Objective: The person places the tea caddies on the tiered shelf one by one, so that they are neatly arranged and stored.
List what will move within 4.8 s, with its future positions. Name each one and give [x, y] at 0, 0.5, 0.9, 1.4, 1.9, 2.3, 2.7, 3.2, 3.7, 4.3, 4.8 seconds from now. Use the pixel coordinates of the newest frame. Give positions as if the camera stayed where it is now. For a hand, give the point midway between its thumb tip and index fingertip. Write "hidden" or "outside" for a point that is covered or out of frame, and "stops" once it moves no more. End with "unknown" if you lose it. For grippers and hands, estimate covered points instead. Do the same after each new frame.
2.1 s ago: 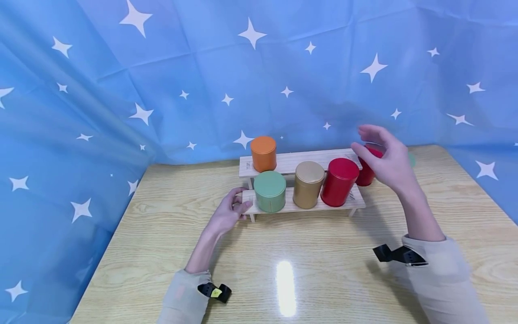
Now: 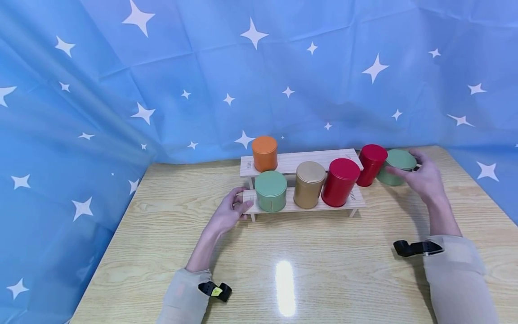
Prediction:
green tea caddy: [396, 167] [407, 160] [416, 149] [407, 138] [371, 138] [352, 133] [327, 133] [305, 143] [302, 149] stops
right hand: [404, 159] [419, 152] [429, 141] [419, 132] [384, 131] [362, 126] [335, 127] [311, 136] [308, 141] [318, 126] [347, 122]

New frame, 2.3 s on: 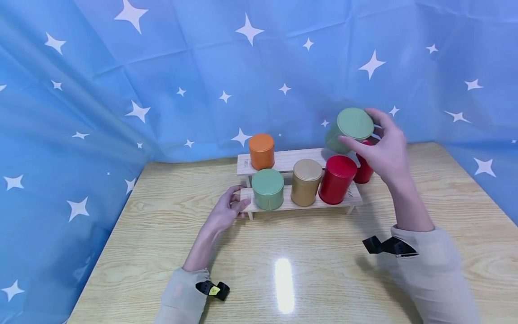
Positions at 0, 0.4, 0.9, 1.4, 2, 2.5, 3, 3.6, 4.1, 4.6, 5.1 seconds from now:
green tea caddy: [349, 131] [324, 131] [301, 141] [299, 146] stops
red tea caddy: [364, 167] [364, 167] [364, 167] [364, 167] [364, 167] [364, 167] [364, 167] [364, 167] [364, 167] [368, 165] [378, 152]
right hand: [359, 124] [332, 124] [308, 133] [305, 139] [315, 124] [344, 120] [376, 124] [385, 137] [379, 143] [374, 152] [387, 138]

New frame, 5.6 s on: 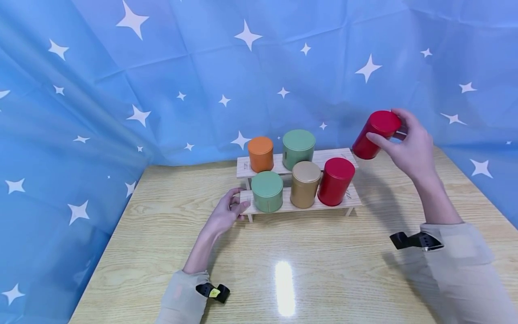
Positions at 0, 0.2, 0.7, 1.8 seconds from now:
red tea caddy: [376, 134] [369, 132] [348, 132] [331, 140]
right hand: [388, 122] [381, 119] [357, 120] [339, 127]

